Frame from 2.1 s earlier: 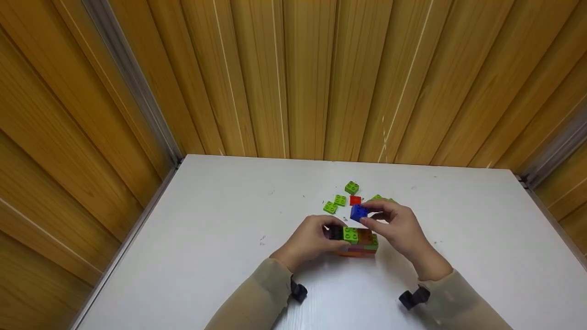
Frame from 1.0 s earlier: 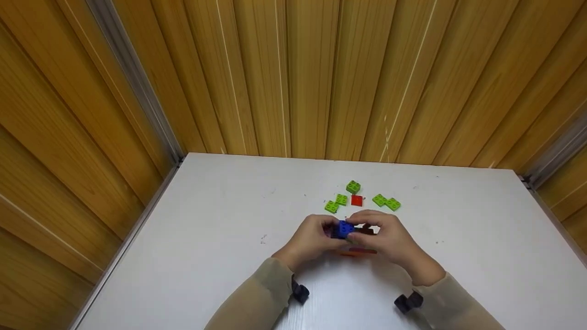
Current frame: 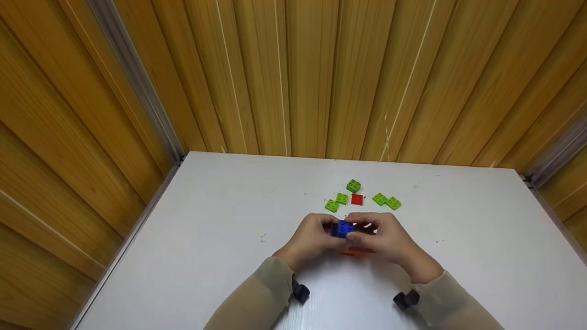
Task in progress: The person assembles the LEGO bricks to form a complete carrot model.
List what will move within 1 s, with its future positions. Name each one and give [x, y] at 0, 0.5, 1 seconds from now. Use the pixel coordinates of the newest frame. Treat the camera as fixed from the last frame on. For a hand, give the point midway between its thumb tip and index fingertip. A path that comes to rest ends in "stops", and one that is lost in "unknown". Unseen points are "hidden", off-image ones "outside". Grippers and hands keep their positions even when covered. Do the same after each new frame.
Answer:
right hand: [351, 232] [351, 232] [368, 193]

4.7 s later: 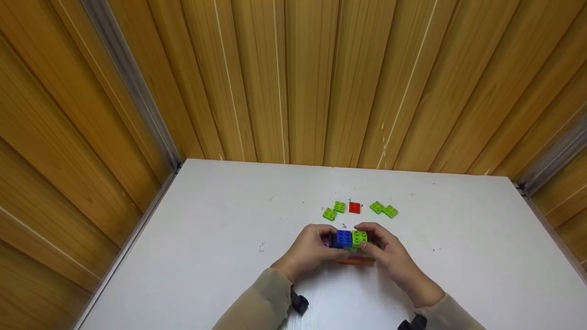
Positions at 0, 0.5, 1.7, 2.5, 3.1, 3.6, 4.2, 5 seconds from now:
lime green flat LEGO plate: [329, 214] [329, 214] [329, 214] [329, 214] [331, 215] [330, 211] [322, 221] [338, 235]
left hand: [352, 250] [352, 250] [352, 252] [329, 214] [332, 214] [332, 216] [328, 225] [344, 238]

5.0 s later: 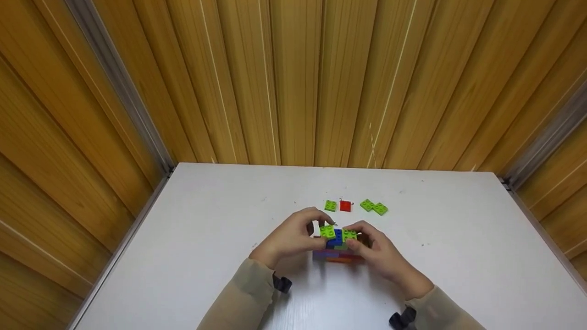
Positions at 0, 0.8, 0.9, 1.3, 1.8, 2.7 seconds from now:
right hand: [349, 239] [348, 239] [349, 239] [348, 239] [349, 239] [385, 205]

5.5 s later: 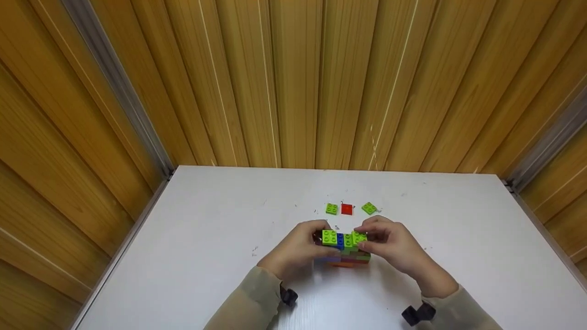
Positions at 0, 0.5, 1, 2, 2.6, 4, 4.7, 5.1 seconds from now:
left hand: [343, 249] [343, 249] [344, 249] [344, 250] [331, 223] [331, 215] [336, 217] [340, 222]

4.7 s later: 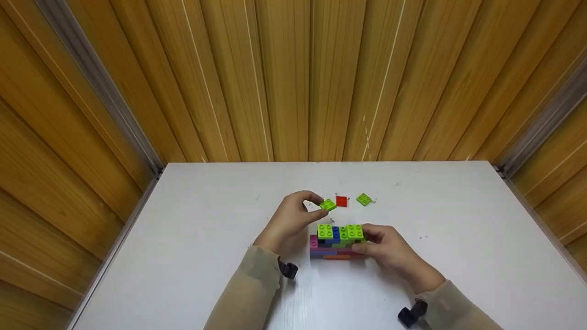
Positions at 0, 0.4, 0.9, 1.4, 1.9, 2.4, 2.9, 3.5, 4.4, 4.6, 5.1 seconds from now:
lime green flat LEGO plate: [327, 204] [332, 210] [340, 225] [340, 229] stops
left hand: [331, 211] [335, 216] [342, 230] [345, 235] [346, 235] [346, 235] [347, 236] [346, 236] [340, 204] stops

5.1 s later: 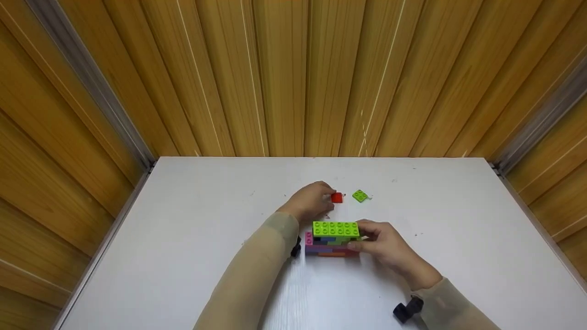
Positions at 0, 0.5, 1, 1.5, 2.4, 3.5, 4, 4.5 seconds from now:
red flat LEGO plate: [337, 197] [332, 200] [324, 199] [305, 198] [308, 216] [314, 222] stops
left hand: [339, 203] [335, 204] [327, 203] [310, 201] [319, 220] [325, 229] stops

